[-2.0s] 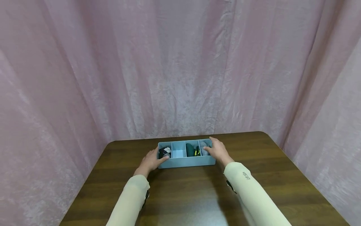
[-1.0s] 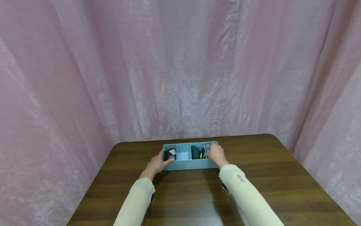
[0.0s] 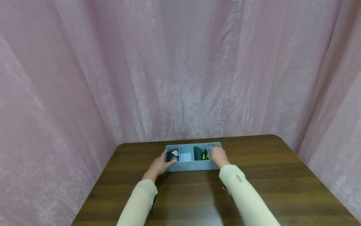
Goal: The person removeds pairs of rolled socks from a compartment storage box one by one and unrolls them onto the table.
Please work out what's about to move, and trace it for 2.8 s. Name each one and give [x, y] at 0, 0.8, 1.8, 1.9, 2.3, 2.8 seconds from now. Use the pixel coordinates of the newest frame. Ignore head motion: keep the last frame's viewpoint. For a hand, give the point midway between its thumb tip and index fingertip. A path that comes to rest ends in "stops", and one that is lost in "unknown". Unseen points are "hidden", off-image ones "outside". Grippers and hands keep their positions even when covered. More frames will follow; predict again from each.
grey sock with blue stripe: [211, 149] [210, 146] [207, 141] [208, 141] [206, 149] [211, 169]
grey sock with blue stripe: [211, 149] [210, 146] [207, 141] [208, 141] [207, 147] [212, 167]
right hand: [211, 156] [213, 145] [210, 141] [209, 142] [209, 149] [212, 161]

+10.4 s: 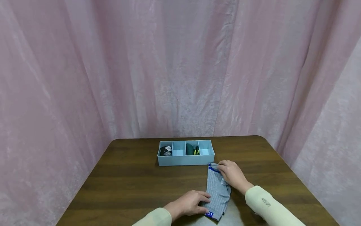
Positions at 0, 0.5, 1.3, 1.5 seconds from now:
left hand: [208, 206] [208, 206] [200, 203] [195, 198]
right hand: [216, 167] [214, 172] [223, 175] [226, 176]

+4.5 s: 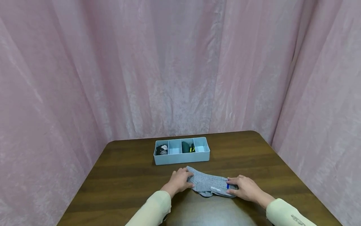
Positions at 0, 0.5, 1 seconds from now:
right hand: [224, 186] [222, 187] [218, 195]

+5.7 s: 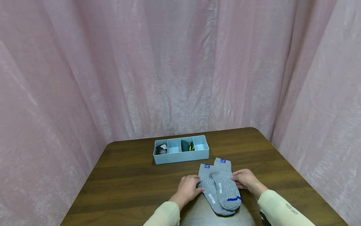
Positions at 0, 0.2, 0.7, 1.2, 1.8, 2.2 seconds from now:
grey sock with blue stripe: [225, 183] [230, 184] [242, 191] stops
left hand: [200, 185] [200, 185] [200, 185] [203, 184] [203, 178] [200, 172]
right hand: [229, 177] [234, 178] [244, 184] [245, 184] [237, 172] [226, 164]

